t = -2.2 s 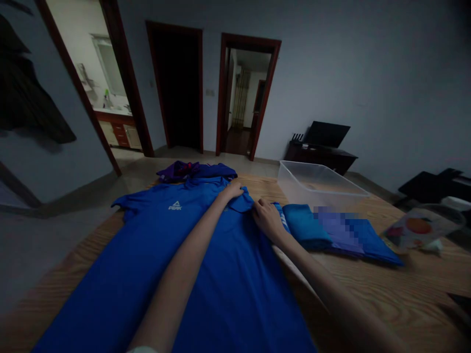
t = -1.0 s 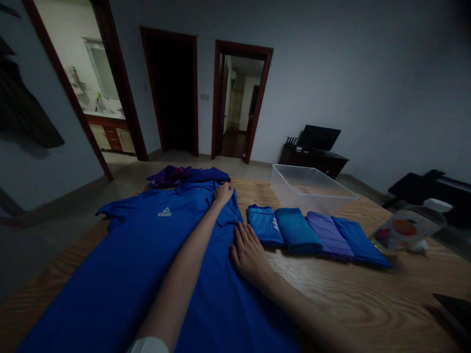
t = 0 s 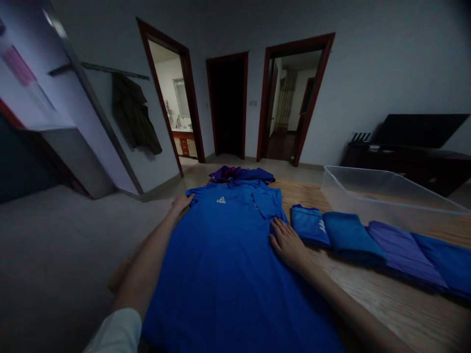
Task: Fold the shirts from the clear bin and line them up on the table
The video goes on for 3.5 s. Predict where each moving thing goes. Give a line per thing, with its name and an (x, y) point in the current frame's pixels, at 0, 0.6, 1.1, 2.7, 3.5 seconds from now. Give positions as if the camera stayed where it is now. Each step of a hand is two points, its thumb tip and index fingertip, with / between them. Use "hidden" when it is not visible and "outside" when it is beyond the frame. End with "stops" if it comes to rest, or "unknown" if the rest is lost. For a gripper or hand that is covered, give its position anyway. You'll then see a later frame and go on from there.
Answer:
blue T-shirt with white Peak logo and marathon print: (227, 252) (229, 255) (230, 256) (237, 238) (236, 241)
right hand: (271, 236)/(271, 223) (272, 235)/(271, 223) (272, 236)/(271, 224) (273, 184)/(276, 186) (283, 173)/(282, 171)

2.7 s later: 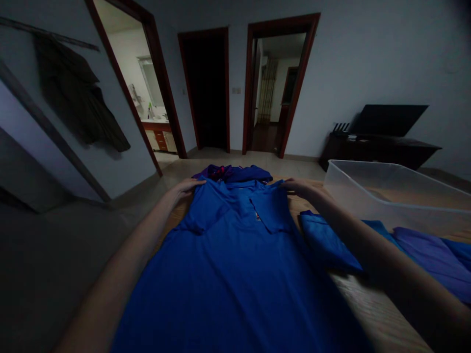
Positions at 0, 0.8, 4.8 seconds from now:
blue T-shirt with white Peak logo and marathon print: (235, 260) (239, 279) outside
right hand: (275, 187)/(278, 188) (296, 176)/(293, 173) unknown

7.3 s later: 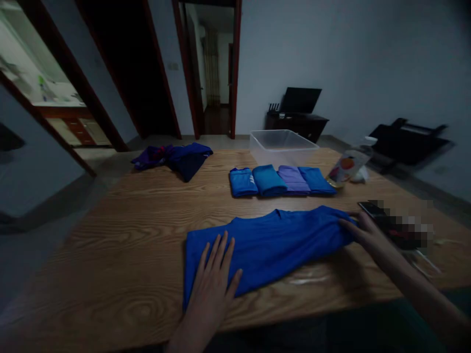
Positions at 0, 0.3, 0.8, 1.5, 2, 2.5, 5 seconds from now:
blue T-shirt with white Peak logo and marathon print: (265, 247) (266, 248) (241, 256) (228, 258) (229, 257) (208, 251) hidden
purple T-shirt with pink striped sleeve: (152, 157) (152, 157) (152, 157) (152, 157) (152, 157) (152, 157) (226, 178)
right hand: (336, 219)/(340, 218) (335, 224)/(336, 216) (196, 289)/(186, 269) (252, 268)/(251, 257) (254, 248)/(256, 252) (184, 307)/(184, 274) (283, 235)/(285, 204)

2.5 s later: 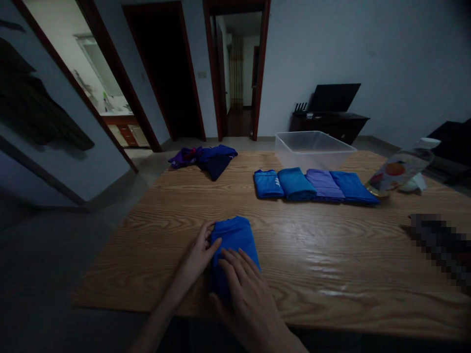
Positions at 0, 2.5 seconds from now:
purple T-shirt with pink striped sleeve: (186, 157) (260, 178)
left hand: (220, 237)/(216, 223) (249, 108)/(239, 128)
right hand: (215, 291)/(216, 262) (314, 239)/(316, 207)

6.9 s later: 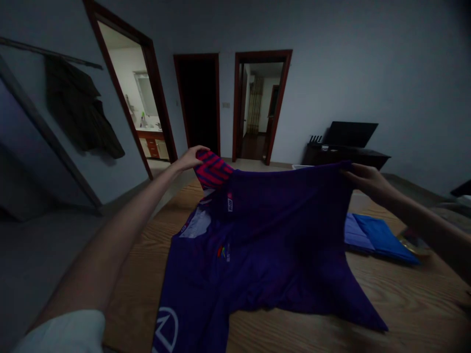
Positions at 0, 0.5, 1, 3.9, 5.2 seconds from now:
purple T-shirt with pink striped sleeve: (269, 245) (263, 254) (264, 259) (259, 271) (269, 266)
left hand: (204, 162)/(211, 151) (230, 184)/(241, 178) (219, 196)/(223, 194) (165, 317)/(175, 316) (181, 271)/(178, 274)
right hand: (339, 171)/(336, 171) (325, 187)/(323, 188) (264, 207)/(253, 203) outside/(223, 349) (249, 250)/(243, 247)

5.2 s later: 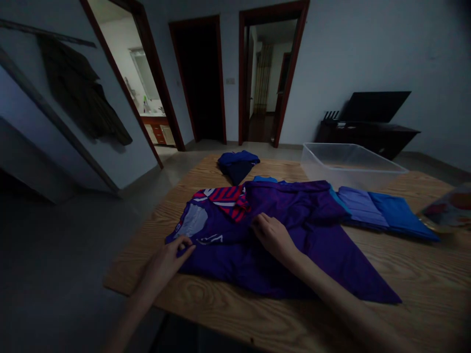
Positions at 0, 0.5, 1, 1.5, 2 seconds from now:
left hand: (193, 244)/(191, 246) (191, 244)/(187, 242) (227, 285)/(232, 279) (234, 262)/(237, 255) (240, 227)/(234, 210)
right hand: (256, 226)/(250, 223) (237, 221)/(236, 225) (232, 225)/(231, 226) (255, 227)/(254, 229) (247, 205)/(243, 203)

